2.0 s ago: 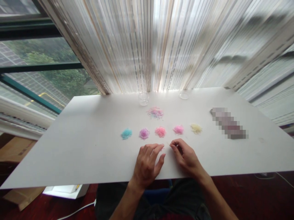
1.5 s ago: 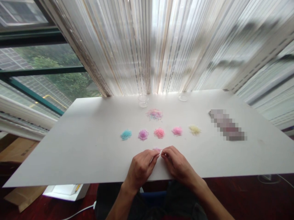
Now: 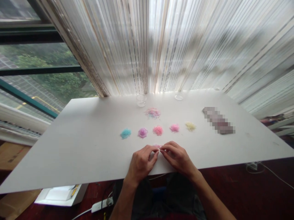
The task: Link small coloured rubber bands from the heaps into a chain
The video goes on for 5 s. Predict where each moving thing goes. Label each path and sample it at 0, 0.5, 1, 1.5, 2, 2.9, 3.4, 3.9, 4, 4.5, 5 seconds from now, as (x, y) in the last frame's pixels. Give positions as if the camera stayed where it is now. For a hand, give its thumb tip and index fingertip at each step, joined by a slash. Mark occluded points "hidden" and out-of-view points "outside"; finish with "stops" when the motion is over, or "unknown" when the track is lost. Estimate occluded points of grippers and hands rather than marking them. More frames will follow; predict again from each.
right hand: (162, 150)/(160, 150) (163, 149)/(161, 150) (162, 151)/(160, 151) (162, 152)/(161, 152) (163, 150)/(160, 148) (162, 150)/(161, 152) (199, 127)/(199, 129) (203, 127)/(201, 128) (204, 127)/(202, 128) (161, 147)/(159, 147) (161, 147)/(160, 149)

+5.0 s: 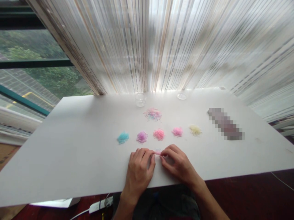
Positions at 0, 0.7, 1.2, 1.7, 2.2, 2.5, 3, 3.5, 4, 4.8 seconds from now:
left hand: (152, 156)/(155, 156) (154, 156)/(156, 153) (158, 157)/(160, 154) (159, 159)/(162, 156) (157, 159)/(160, 156) (157, 159)/(161, 156) (157, 158)/(161, 156) (157, 158)/(160, 155) (157, 157)/(159, 155) (157, 157)/(158, 157)

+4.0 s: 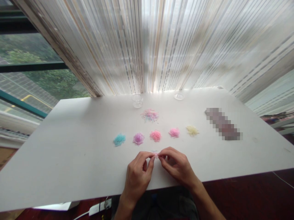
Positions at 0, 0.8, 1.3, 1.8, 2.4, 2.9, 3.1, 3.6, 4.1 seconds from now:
left hand: (153, 159)/(155, 157) (153, 159)/(154, 158) (154, 159)/(155, 158) (156, 160)/(157, 160) (156, 161)/(158, 160) (156, 160)/(157, 156) (156, 159)/(157, 156) (149, 156)/(152, 151) (147, 154)/(150, 153)
right hand: (161, 157)/(159, 157) (162, 157)/(159, 157) (160, 159)/(158, 157) (170, 157)/(170, 160) (164, 157)/(163, 159) (204, 135)/(202, 135) (203, 133)/(201, 134) (187, 146)/(183, 145) (157, 155)/(156, 155)

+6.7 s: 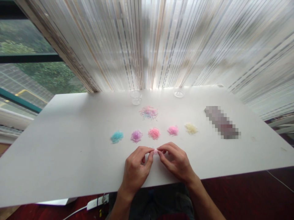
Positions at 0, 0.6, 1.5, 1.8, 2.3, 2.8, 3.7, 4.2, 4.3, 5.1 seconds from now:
left hand: (152, 153)/(155, 152) (152, 153)/(154, 153) (151, 153)/(154, 152) (151, 153)/(154, 152) (150, 154)/(152, 149) (150, 154)/(152, 153) (150, 154)/(153, 152) (150, 154)/(152, 153) (150, 154)/(152, 154) (150, 131)/(151, 131)
right hand: (160, 151)/(157, 152) (160, 151)/(159, 153) (199, 131)/(199, 131) (203, 130)/(202, 129) (165, 153)/(162, 150) (160, 153)/(158, 153) (160, 153)/(158, 153) (160, 153)/(158, 153) (160, 153)/(157, 153) (162, 151)/(159, 153)

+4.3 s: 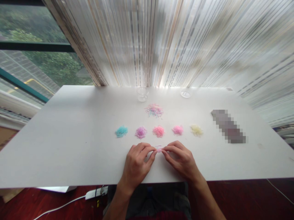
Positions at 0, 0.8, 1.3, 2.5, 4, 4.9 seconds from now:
left hand: (155, 151)/(156, 151) (157, 128)/(157, 128) (157, 127)/(157, 128) (179, 120)/(177, 123) (157, 129)/(159, 129) (156, 149)/(155, 143)
right hand: (164, 151)/(162, 151) (167, 149)/(163, 150) (165, 149)/(162, 151) (188, 140)/(186, 139) (184, 141)/(183, 141) (176, 147)/(174, 145)

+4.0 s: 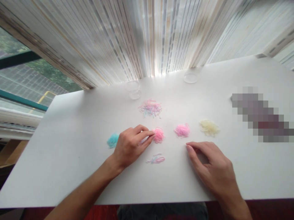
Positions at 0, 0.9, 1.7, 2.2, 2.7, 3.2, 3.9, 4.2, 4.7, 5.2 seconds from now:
small bunch of mixed rubber bands: (157, 159) (157, 159) (157, 158) (158, 159) (157, 161) (157, 160) (156, 163) stops
single pink rubber band: hidden hidden hidden hidden hidden hidden hidden (155, 163) (153, 145) (157, 136)
left hand: (151, 136)/(154, 135) (152, 160)/(152, 152) (150, 161)/(152, 160) (153, 163)/(155, 162) (152, 164)/(155, 161) (151, 164)/(154, 161) (150, 165)/(152, 163) (151, 166)/(154, 164) (150, 149)/(151, 147) (153, 139)/(154, 137)
right hand: (189, 148)/(188, 147) (178, 157)/(175, 154) (164, 160)/(161, 161) (163, 161)/(161, 161) (162, 164)/(159, 164) (161, 163)/(160, 162) (161, 165)/(159, 165) (163, 165)/(160, 165) (167, 162)/(163, 159) (166, 162)/(163, 163)

